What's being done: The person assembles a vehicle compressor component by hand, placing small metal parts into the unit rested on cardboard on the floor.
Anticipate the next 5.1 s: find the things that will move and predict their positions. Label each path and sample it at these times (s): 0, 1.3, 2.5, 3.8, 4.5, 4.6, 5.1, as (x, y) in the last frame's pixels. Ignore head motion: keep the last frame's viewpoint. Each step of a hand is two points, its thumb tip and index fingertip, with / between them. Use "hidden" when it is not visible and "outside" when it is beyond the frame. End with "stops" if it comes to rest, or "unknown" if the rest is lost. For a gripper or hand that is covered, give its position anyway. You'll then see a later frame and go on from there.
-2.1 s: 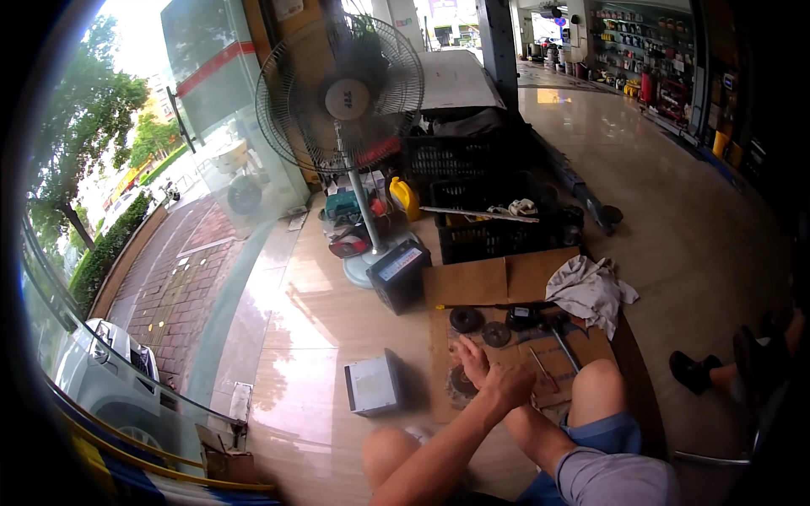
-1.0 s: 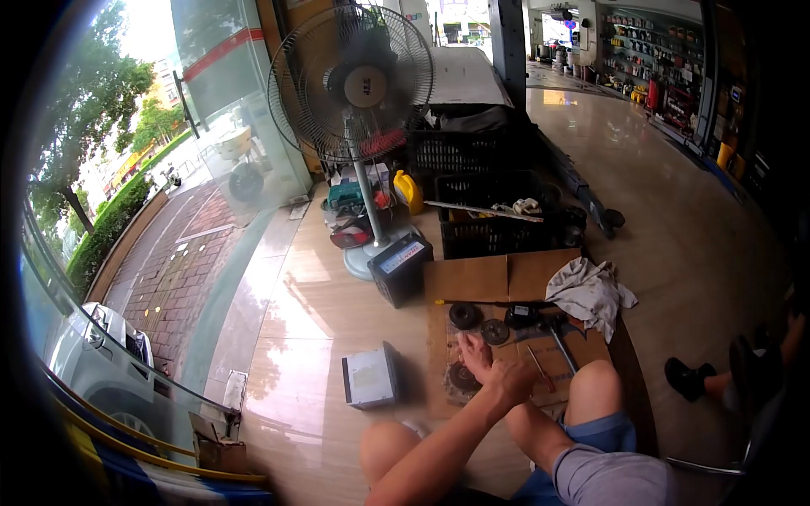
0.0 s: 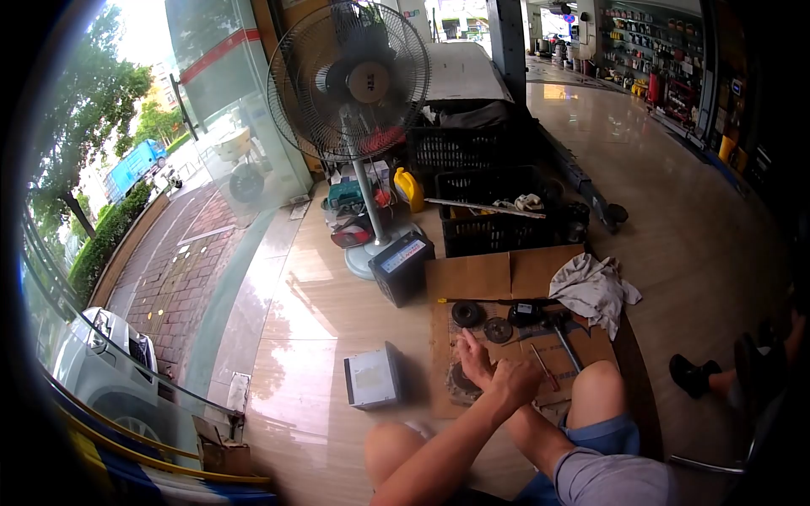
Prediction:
small metal socket: (457, 344) hidden hidden hidden (468, 346) (476, 338) (498, 334)
left hand: (528, 383)/(531, 382) (529, 383)/(542, 384) (533, 380)/(539, 381) (529, 383)/(535, 380) (521, 392)/(521, 390) (518, 395)/(520, 393) (505, 422)/(507, 422)
right hand: (460, 340)/(462, 333) (459, 341)/(460, 337) (466, 333)/(463, 345) (468, 334)/(464, 335) (473, 344)/(467, 331) (481, 341)/(475, 327) (498, 337)/(497, 330)

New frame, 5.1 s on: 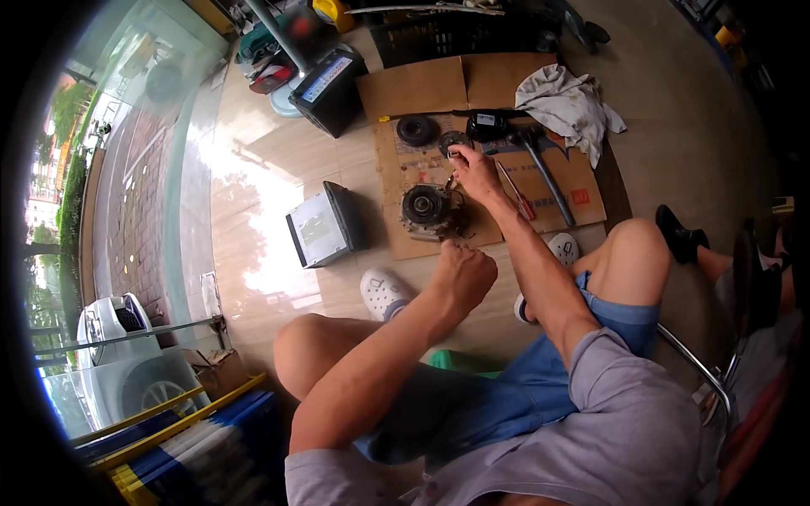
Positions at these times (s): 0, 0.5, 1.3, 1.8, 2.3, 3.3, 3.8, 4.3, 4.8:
small metal socket: (453, 154) (439, 163) (426, 171) (430, 188) (426, 178) (427, 162) (427, 178) (427, 171) (426, 165)
left hand: (472, 277)/(474, 276) (489, 270)/(489, 273) (489, 288)/(487, 273) (485, 294)/(485, 298) (490, 301)/(494, 292) (496, 288)/(498, 283) (492, 282)/(491, 281) stops
right hand: (453, 159)/(451, 149) (438, 167)/(441, 159) (425, 175)/(429, 169) (437, 185)/(437, 182) (429, 179)/(430, 165) (421, 169)/(421, 161) (427, 182)/(421, 177) (427, 161)/(422, 164) (418, 169)/(420, 163)

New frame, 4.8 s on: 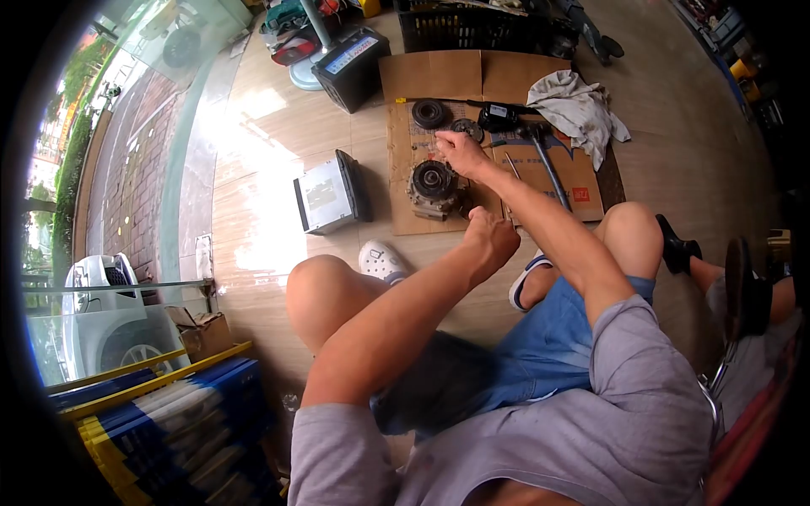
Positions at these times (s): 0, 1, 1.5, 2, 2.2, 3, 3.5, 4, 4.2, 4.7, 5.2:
right hand: (434, 140)/(435, 137) (443, 131)/(438, 141) (437, 135)/(435, 136) (431, 139)/(436, 149) (434, 139)/(433, 131) (437, 135)/(434, 132) (431, 141)/(436, 138) (442, 126)/(440, 141) (433, 137)/(439, 141) (444, 125)/(439, 132) (433, 138)/(437, 134)

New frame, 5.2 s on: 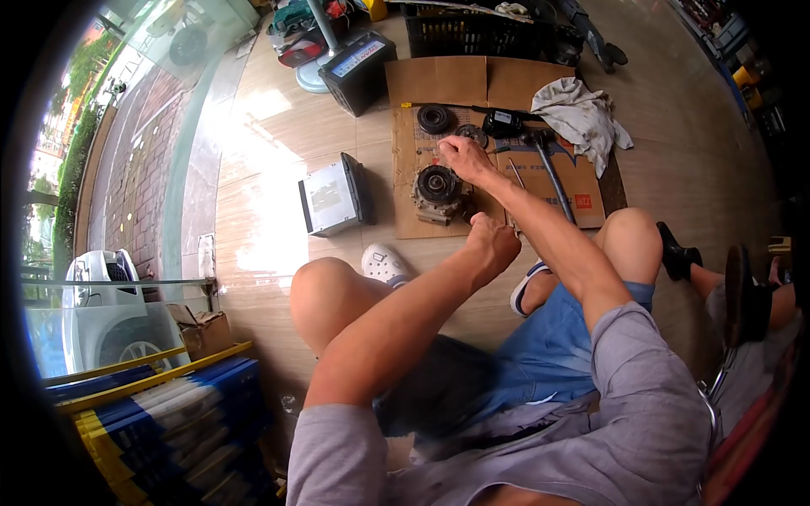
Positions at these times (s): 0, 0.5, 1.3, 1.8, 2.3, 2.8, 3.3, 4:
small metal socket: (442, 144) (445, 138) (442, 144) (444, 144) (462, 144) (462, 153) stops
left hand: (495, 254)/(494, 255) (494, 251)/(495, 251) (495, 253)/(494, 254) (493, 252)/(492, 254) (496, 267)/(492, 267) (494, 269)/(494, 269) (497, 278)/(498, 274) (500, 281)/(501, 275)
right hand: (438, 143)/(442, 139) (442, 136)/(444, 146) (438, 143)/(443, 143) (441, 149)/(442, 146) (458, 149)/(460, 151) (455, 156)/(464, 162) stops

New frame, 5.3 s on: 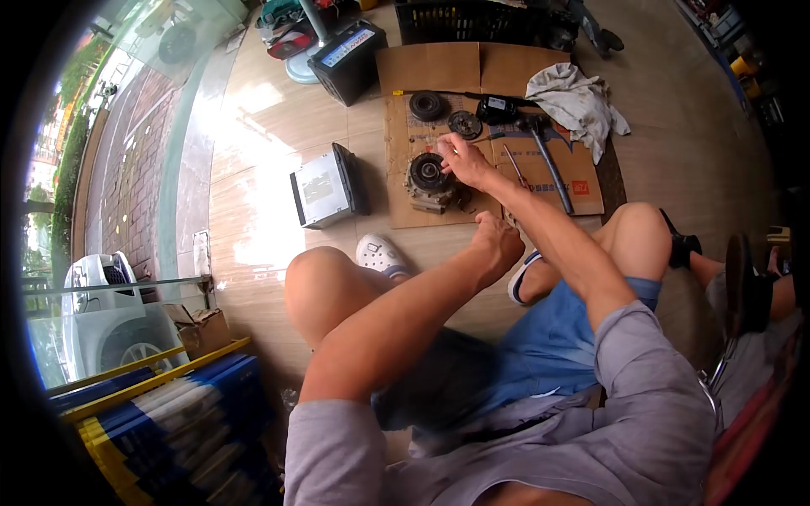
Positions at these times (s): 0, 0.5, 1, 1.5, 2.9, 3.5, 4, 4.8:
left hand: (498, 261)/(501, 254) (494, 258)/(498, 251) (495, 258)/(499, 250) (495, 258)/(498, 250) (489, 264)/(496, 246) (492, 268)/(498, 266) (493, 273)/(498, 267) (493, 278)/(496, 268)
right hand: (438, 145)/(438, 144) (436, 142)/(441, 137) (436, 139)/(444, 150) (446, 132)/(442, 143) (442, 138)/(444, 146) (449, 135)/(445, 150) (454, 139)/(453, 130) (467, 132)/(457, 137)

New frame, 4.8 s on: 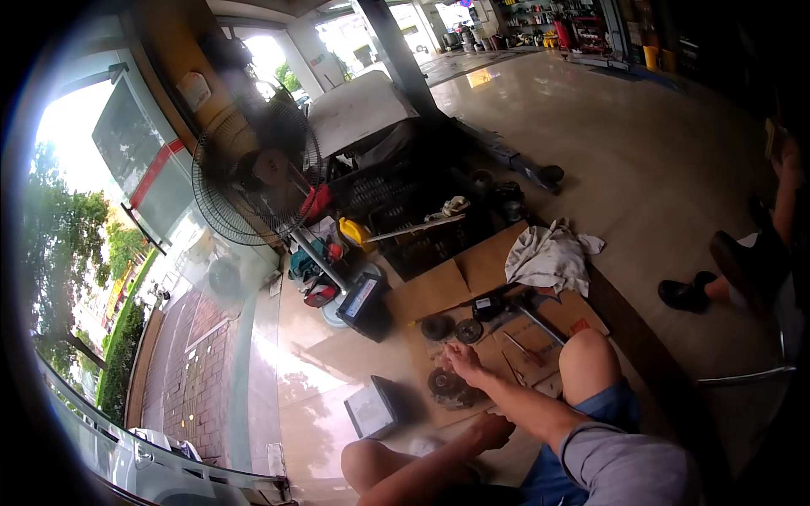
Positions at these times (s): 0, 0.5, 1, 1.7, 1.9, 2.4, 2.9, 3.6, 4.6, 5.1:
left hand: (502, 439)/(505, 431) (504, 434)/(514, 426) (502, 440)/(508, 433) (418, 362)/(413, 350) (413, 355)/(409, 342) (411, 345)/(409, 330) (416, 345)/(412, 332) (405, 359)/(400, 345) (394, 373)/(389, 357) (395, 372)/(390, 357)
right hand: (447, 347)/(444, 352) (438, 360)/(439, 359) (443, 355)/(440, 354) (443, 366)/(444, 355) (447, 351)/(443, 358) (441, 359)/(445, 356) (434, 367)/(438, 363) (439, 365)/(441, 360) (453, 349)/(452, 352) (449, 355)/(455, 356)

